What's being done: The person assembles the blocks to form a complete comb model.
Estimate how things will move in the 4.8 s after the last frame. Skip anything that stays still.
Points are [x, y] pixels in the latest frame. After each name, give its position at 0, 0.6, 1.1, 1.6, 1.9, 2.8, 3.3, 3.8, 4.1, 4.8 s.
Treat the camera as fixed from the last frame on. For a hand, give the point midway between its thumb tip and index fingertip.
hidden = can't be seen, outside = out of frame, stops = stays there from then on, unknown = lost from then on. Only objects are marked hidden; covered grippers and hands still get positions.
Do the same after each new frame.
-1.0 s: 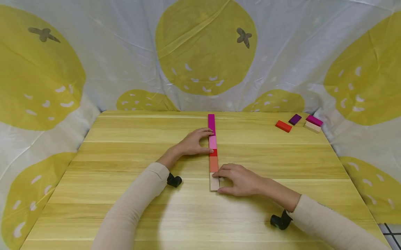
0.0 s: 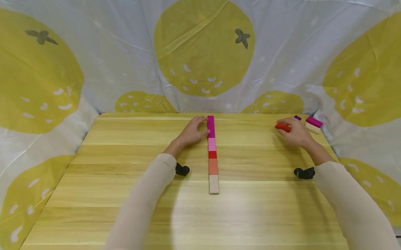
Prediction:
red block: [283, 127] [283, 127] [275, 122] [251, 117] [237, 118] [221, 119] stops
right hand: [274, 127] [280, 127] [271, 122] [248, 117] [234, 117] [218, 118] [217, 118] [224, 115] [238, 113] [286, 114]

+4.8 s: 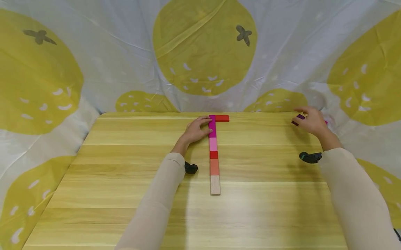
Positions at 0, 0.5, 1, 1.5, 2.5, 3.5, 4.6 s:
plain wooden block: [316, 127] [316, 127] [313, 128] [310, 130] [277, 126] [241, 127] [223, 127]
right hand: [290, 114] [307, 120] [309, 125] [305, 128] [270, 126] [234, 128] [216, 127]

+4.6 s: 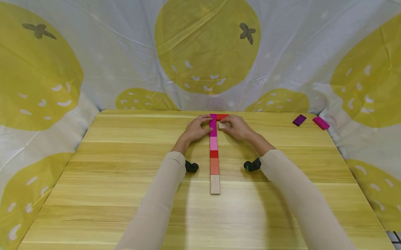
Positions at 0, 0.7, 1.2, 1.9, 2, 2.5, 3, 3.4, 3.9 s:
purple block: [300, 120] [300, 120] [300, 120] [300, 120] [300, 120] [302, 121] [300, 123] [299, 124] [290, 121]
left hand: [209, 123] [209, 123] [209, 122] [213, 142] stops
right hand: [217, 126] [215, 127] [218, 124] [261, 113] [268, 112] [294, 115] [296, 122] [293, 124] [283, 123]

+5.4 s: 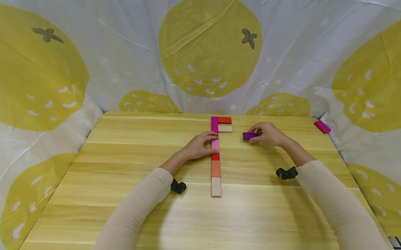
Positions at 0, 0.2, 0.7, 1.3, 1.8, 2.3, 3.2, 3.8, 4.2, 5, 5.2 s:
purple block: [251, 136] [245, 138] [232, 139] [226, 141] stops
magenta block: [322, 126] [322, 126] [322, 126] [322, 126] [322, 126] [322, 126] [322, 126] [320, 126] [319, 126] [313, 129] [311, 128]
right hand: [246, 138] [240, 139] [226, 140] [220, 142] [223, 142] [224, 140] [271, 123] [305, 123] [311, 123] [310, 128] [307, 128]

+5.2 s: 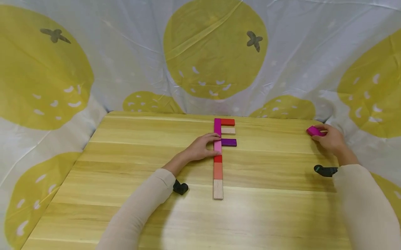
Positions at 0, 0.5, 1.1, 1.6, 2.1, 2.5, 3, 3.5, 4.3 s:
magenta block: [315, 132] [303, 133] [283, 135] [272, 137] [260, 141] [249, 145] [237, 149] [232, 151] [230, 152]
right hand: [311, 131] [297, 132] [278, 136] [268, 138] [255, 141] [244, 146] [233, 150] [227, 152] [224, 153]

